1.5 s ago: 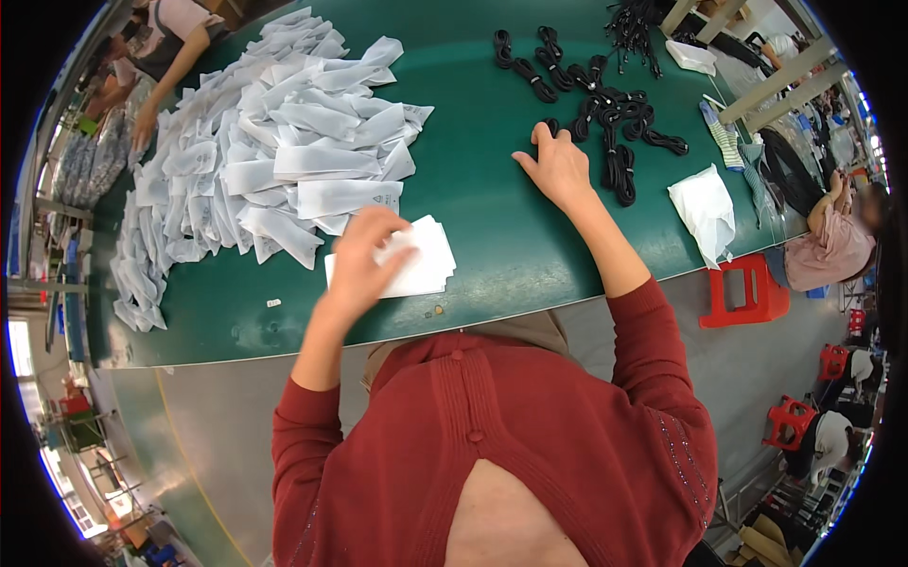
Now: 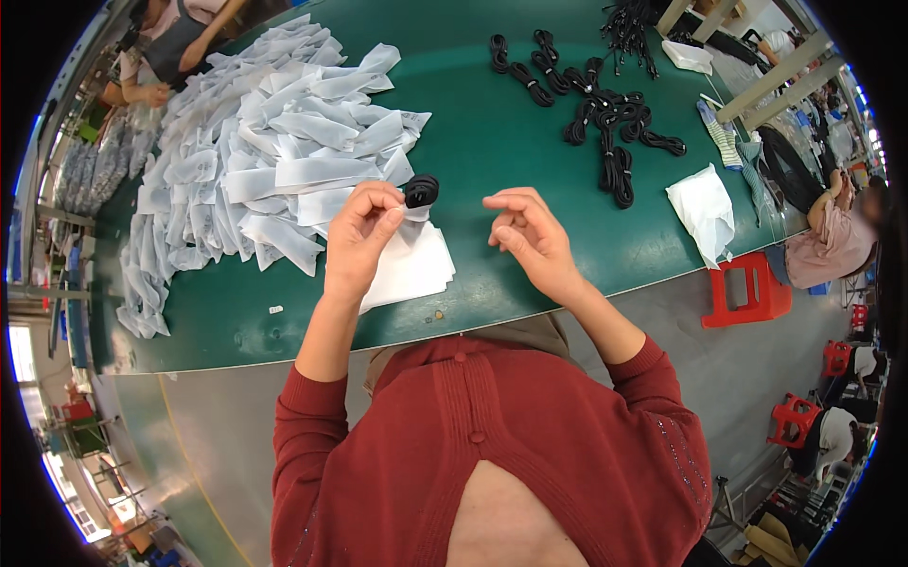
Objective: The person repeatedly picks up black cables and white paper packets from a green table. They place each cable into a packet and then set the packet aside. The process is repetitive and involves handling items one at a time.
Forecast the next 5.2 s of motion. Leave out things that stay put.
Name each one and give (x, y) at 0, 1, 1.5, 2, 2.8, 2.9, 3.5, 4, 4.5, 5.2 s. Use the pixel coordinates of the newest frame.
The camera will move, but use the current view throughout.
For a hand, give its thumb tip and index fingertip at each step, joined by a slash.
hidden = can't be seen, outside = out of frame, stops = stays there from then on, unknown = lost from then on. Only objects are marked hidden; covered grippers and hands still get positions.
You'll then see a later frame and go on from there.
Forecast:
coiled black cable: (420, 193) (433, 226) hidden hidden hidden hidden hidden hidden hidden hidden
coiled black cable: (623, 177) (623, 177) (623, 177) (623, 173) (520, 220) (495, 239) (477, 281) (451, 261) hidden hidden
coiled black cable: (607, 162) (607, 162) (607, 162) (607, 162) (607, 162) (607, 162) (607, 162) (607, 162) (589, 141) (479, 250)
white paper packet: (413, 223) (444, 260) (469, 272) (313, 132) hidden hidden hidden hidden hidden hidden
white paper packet: hidden hidden hidden (389, 266) (372, 271) (370, 272) (397, 261) (411, 264) (307, 145) (323, 143)
left hand: (399, 212)/(397, 212) (422, 204)/(429, 203) (437, 208)/(446, 208) (304, 167)/(300, 151) (430, 269)/(425, 262) (427, 267)/(422, 262) (434, 274)/(432, 272) (412, 247)/(407, 243) (254, 141)/(252, 125) (422, 269)/(420, 265)
right hand: (498, 230)/(485, 204) (452, 246)/(457, 240) (471, 250)/(479, 241) (610, 180)/(640, 175) (551, 238)/(533, 232) (528, 253)/(514, 248) (497, 274)/(486, 287) (476, 277)/(464, 251) (553, 154)/(569, 135) (497, 257)/(490, 241)

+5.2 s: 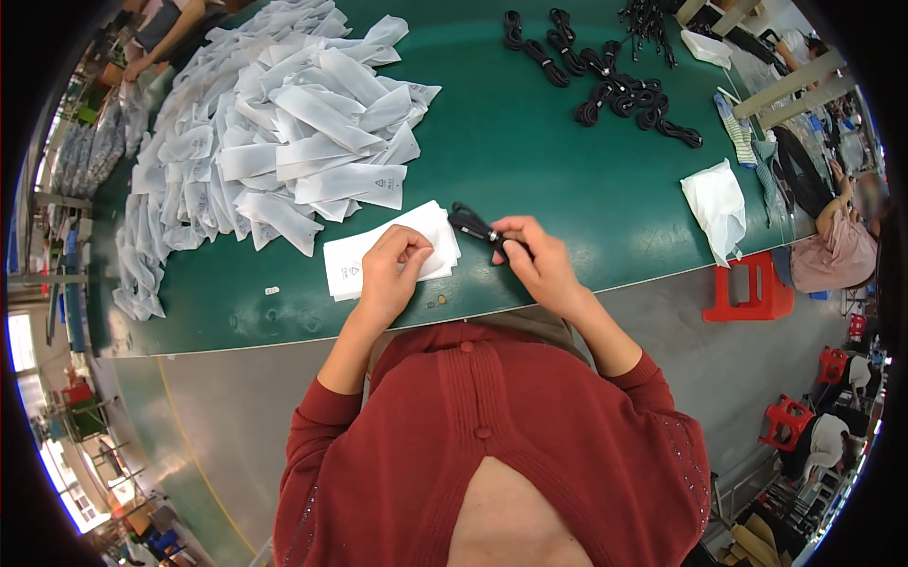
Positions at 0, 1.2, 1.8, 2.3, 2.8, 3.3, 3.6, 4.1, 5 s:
coiled black cable: (592, 103) (600, 104) (492, 213) (484, 257) (429, 214) hidden hidden hidden hidden
coiled black cable: hidden hidden (649, 105) (649, 105) (649, 105) (639, 108) (588, 131) (495, 222) (427, 180)
coiled black cable: hidden hidden (632, 101) (632, 101) (632, 101) (622, 110) (555, 136) stops
white paper packet: (376, 252) (310, 111) (320, 134) (320, 134) hidden hidden hidden hidden hidden
white paper packet: hidden (393, 248) (376, 253) (384, 249) (418, 232) hidden hidden hidden hidden
white paper packet: hidden hidden hidden hidden hidden (409, 249) (374, 253) (379, 251) (426, 199)
left hand: (425, 251)/(423, 248) (252, 106)/(249, 98) (431, 250)/(427, 247) (437, 256)/(434, 253) (397, 202)/(398, 203) (380, 209)/(382, 199) (440, 253)/(433, 242) (429, 239)/(424, 238) (392, 177)/(394, 175)
right hand: (505, 242)/(498, 225) (572, 113)/(593, 94) (518, 229)/(504, 202) (504, 256)/(483, 241) (478, 238)/(473, 201) (614, 119)/(633, 107) (585, 151)/(589, 137) (498, 239)/(490, 209) (483, 204)/(486, 176)

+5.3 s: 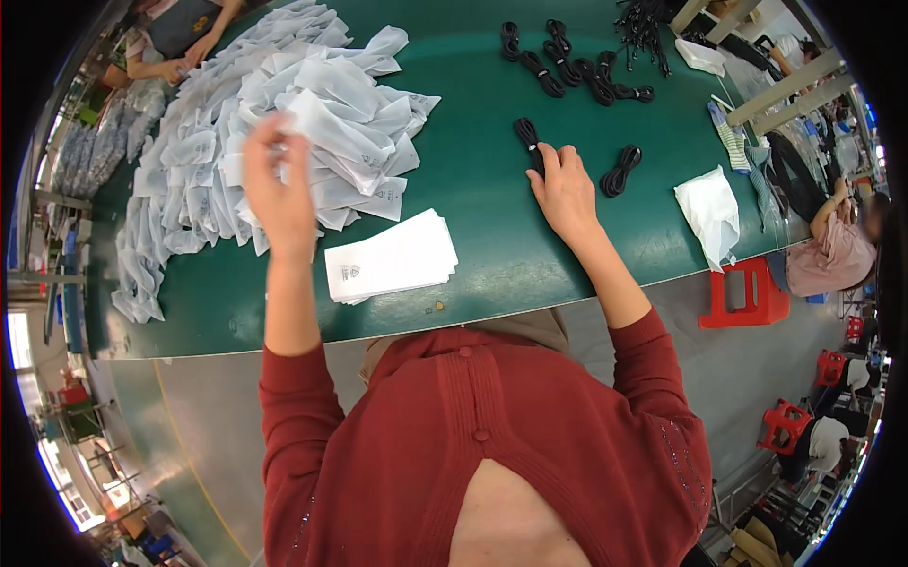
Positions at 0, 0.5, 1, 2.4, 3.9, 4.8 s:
coiled black cable: (533, 147) (480, 224) (480, 277) hidden hidden hidden
coiled black cable: (620, 170) (620, 170) (620, 170) (574, 178) (466, 182) hidden
coiled black cable: (594, 82) (594, 82) (594, 82) (594, 82) (594, 82) (607, 110)
white paper packet: (338, 133) (404, 172) (404, 172) (404, 172) hidden hidden
white paper packet: (390, 257) (375, 261) (399, 244) (328, 107) hidden hidden
white paper packet: hidden hidden hidden (375, 262) (438, 199) hidden
left hand: (299, 133)/(290, 117) (432, 258)/(428, 255) (437, 264)/(435, 262) (438, 259)/(434, 250) (429, 166)/(429, 172) (426, 164)/(426, 134)
right hand: (532, 173)/(543, 145) (508, 240)/(500, 217) (493, 270)/(479, 261) (589, 189)/(590, 180) (461, 210)/(456, 182) (524, 55)/(550, 32)

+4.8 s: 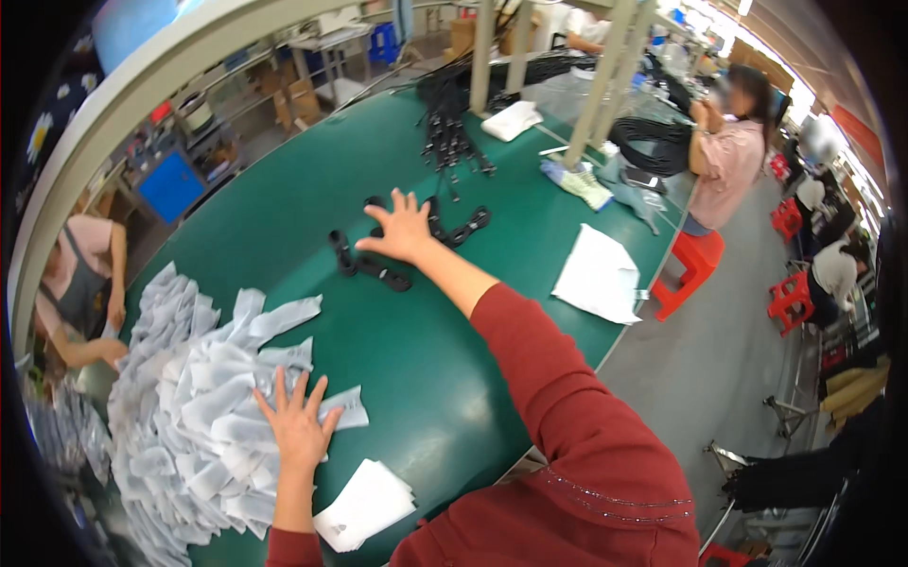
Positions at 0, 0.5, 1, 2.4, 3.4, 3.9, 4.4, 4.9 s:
coiled black cable: (342, 252) (342, 252) (328, 256) (443, 346) stops
coiled black cable: (384, 274) (391, 309) (400, 372) stops
coiled black cable: (384, 256) (381, 255) (429, 299) stops
coiled black cable: (451, 272) (465, 281) (484, 332) stops
coiled black cable: (433, 217) (433, 217) (433, 217) (433, 217) (428, 221) (428, 247) (459, 359) (469, 367)
left hand: (338, 409)/(323, 384) (311, 382)/(296, 363) (302, 386)/(290, 369) unknown
right hand: (361, 249)/(371, 207) (380, 295)/(377, 262) (325, 315)/(330, 287) (452, 281)/(456, 258) (410, 253)/(416, 235) (435, 252)/(445, 243) (477, 376)/(468, 364) (472, 375)/(471, 362)

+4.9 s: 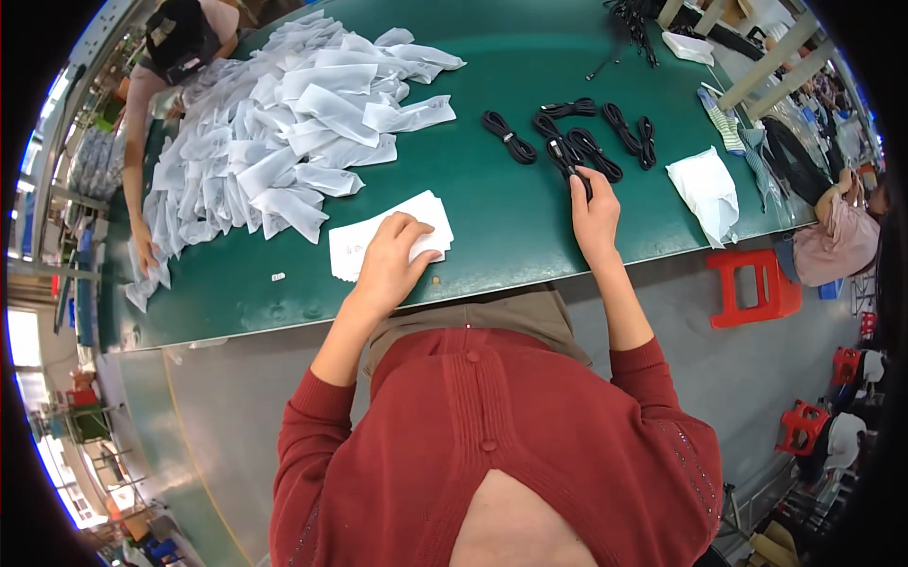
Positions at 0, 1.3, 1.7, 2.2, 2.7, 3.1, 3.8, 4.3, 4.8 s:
coiled black cable: (550, 136) (550, 136) (550, 136) (550, 136) (550, 136) (550, 136) (550, 136) (534, 156) (483, 213)
coiled black cable: (508, 137) (508, 137) (504, 130) (511, 141) (471, 213) (458, 239) hidden hidden hidden
white paper packet: (377, 238) (407, 227) (316, 107) hidden hidden hidden hidden hidden hidden
white paper packet: hidden hidden (389, 236) (389, 236) (376, 240) (420, 234) (362, 140) hidden hidden
white paper packet: hidden hidden hidden hidden hidden hidden (400, 236) (399, 232) (376, 240)
left hand: (432, 251)/(426, 231) (393, 191)/(392, 190) (302, 92)/(306, 94) (350, 160)/(346, 147) (430, 233)/(425, 231) (432, 231)/(428, 229) (311, 120)/(312, 111) (399, 222)/(398, 211) (435, 236)/(430, 233)
right hand: (568, 182)/(573, 172) (460, 215)/(453, 180) (506, 154)/(511, 126) (516, 154)/(521, 144) (486, 229)/(482, 202) (480, 252)/(464, 231) (489, 148)/(504, 131) (532, 167)/(540, 161) (487, 231)/(479, 196)

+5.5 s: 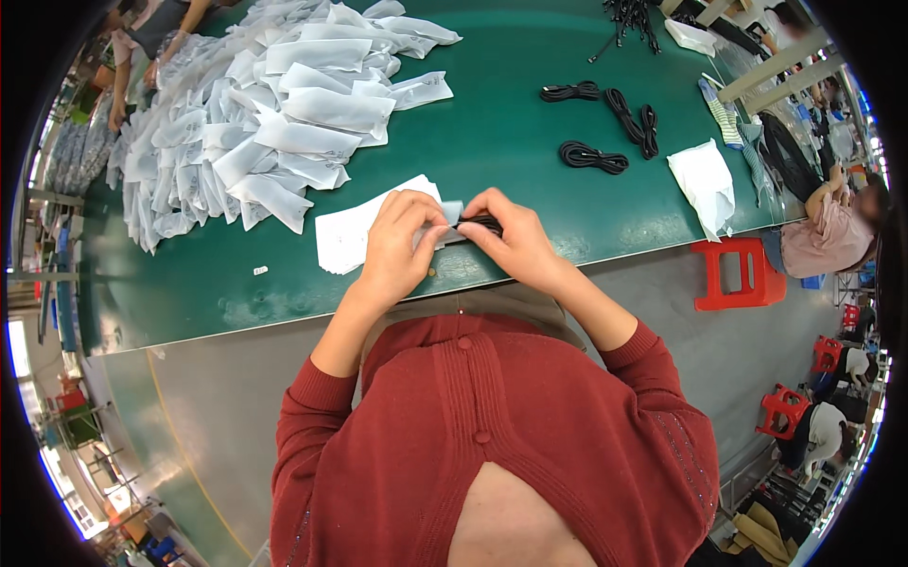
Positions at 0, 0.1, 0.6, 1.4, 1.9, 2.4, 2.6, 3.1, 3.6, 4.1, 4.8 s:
coiled black cable: (570, 91) (570, 91) (570, 91) (570, 91) (570, 91) (570, 91) (570, 91) (570, 91) (570, 91) (573, 90) (491, 160)
coiled black cable: (593, 157) (593, 157) (588, 159) (469, 227) (472, 242) (475, 213) (464, 220) (469, 233) (447, 225) hidden hidden
white paper packet: hidden hidden (394, 223) (365, 228) (380, 222) (374, 206) (373, 206) (390, 223) (413, 228) (314, 134) (330, 172)
left hand: (437, 223)/(433, 222) (429, 210)/(425, 208) (359, 165)/(354, 148) (421, 225)/(418, 223) (426, 236)/(424, 232) (398, 223)/(394, 219) (398, 217)/(393, 216) (420, 223)/(418, 220) (418, 208)/(412, 208) (394, 211)/(377, 125) (429, 221)/(422, 205)
right hand: (465, 232)/(458, 213) (461, 235)/(451, 210) (602, 179)/(606, 155) (493, 241)/(495, 222) (481, 228)/(471, 257) (490, 221)/(486, 229) (482, 239)/(485, 219) (475, 251)/(475, 222) (445, 244)/(450, 208) (542, 97)/(558, 84) (506, 172)/(502, 160)

